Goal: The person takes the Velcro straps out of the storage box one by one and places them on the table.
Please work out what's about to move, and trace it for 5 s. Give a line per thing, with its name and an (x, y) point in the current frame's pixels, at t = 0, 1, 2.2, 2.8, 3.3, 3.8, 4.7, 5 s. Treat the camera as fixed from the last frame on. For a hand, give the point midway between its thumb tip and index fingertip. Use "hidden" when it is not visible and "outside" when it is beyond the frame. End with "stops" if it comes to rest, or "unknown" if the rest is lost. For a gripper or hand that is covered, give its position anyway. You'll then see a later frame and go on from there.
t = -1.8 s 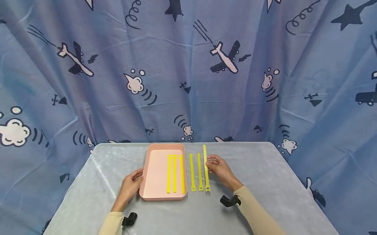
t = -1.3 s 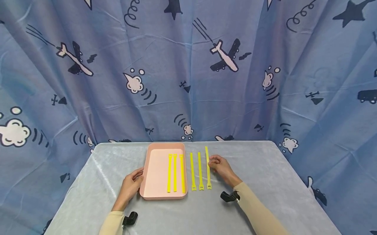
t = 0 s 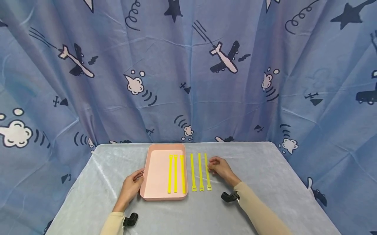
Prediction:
right hand: (214, 164) (207, 160) (185, 157) (178, 161) (174, 163) (174, 166) (174, 172) (174, 173)

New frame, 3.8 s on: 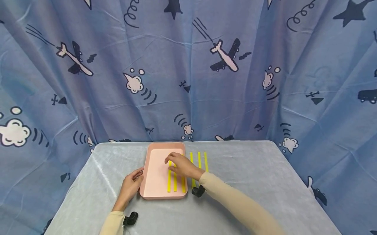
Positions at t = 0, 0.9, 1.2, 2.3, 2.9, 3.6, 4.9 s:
yellow Velcro strap: (170, 173) (170, 173) (169, 173) (165, 176) stops
right hand: (173, 166) (174, 171) (174, 172) (169, 177) (169, 178) (167, 180) (168, 182)

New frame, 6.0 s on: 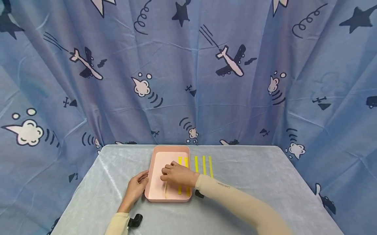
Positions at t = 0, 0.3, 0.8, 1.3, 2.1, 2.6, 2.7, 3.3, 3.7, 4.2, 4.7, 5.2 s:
yellow Velcro strap: (167, 179) (167, 175) (170, 167) (178, 162) (191, 162) (202, 164) (204, 165) (213, 169) (217, 170) (219, 172) stops
right hand: (173, 179) (174, 173) (177, 167) (183, 162) (197, 155) (208, 158) (210, 158) (219, 162) (224, 163) (226, 166) (226, 168) (227, 170)

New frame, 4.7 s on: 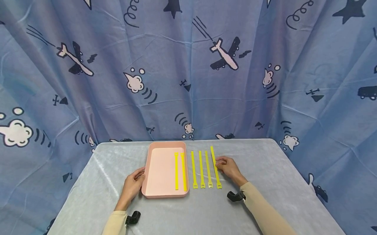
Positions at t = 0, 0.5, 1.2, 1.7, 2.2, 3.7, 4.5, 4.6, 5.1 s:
right hand: (222, 162) (223, 164) (223, 162) (214, 161) (202, 160) (176, 166) (178, 170) (179, 170) (181, 171)

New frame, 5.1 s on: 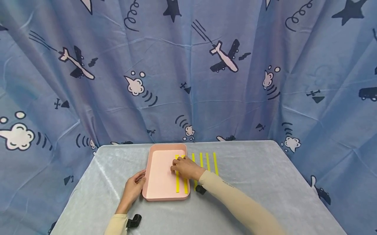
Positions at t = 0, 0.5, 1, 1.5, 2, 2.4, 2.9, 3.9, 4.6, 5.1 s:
yellow Velcro strap: (177, 174) (176, 174) (173, 176) (170, 175) (168, 169) (170, 165) (176, 166) (193, 164) (207, 164) (217, 166)
right hand: (182, 173) (181, 173) (176, 175) (174, 174) (174, 168) (175, 164) (182, 159) (200, 158) (214, 158) (223, 159)

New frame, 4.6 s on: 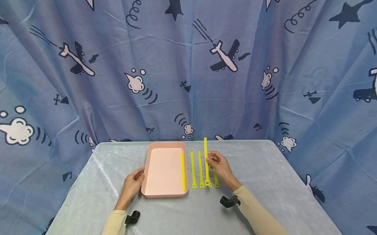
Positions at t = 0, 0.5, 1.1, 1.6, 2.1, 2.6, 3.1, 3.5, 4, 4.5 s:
yellow Velcro strap: (206, 162) (216, 164) (222, 166) (223, 168) stops
right hand: (213, 156) (222, 157) (229, 159) (230, 162) (230, 163) (229, 163) (221, 162) (212, 162) (200, 163) (191, 161)

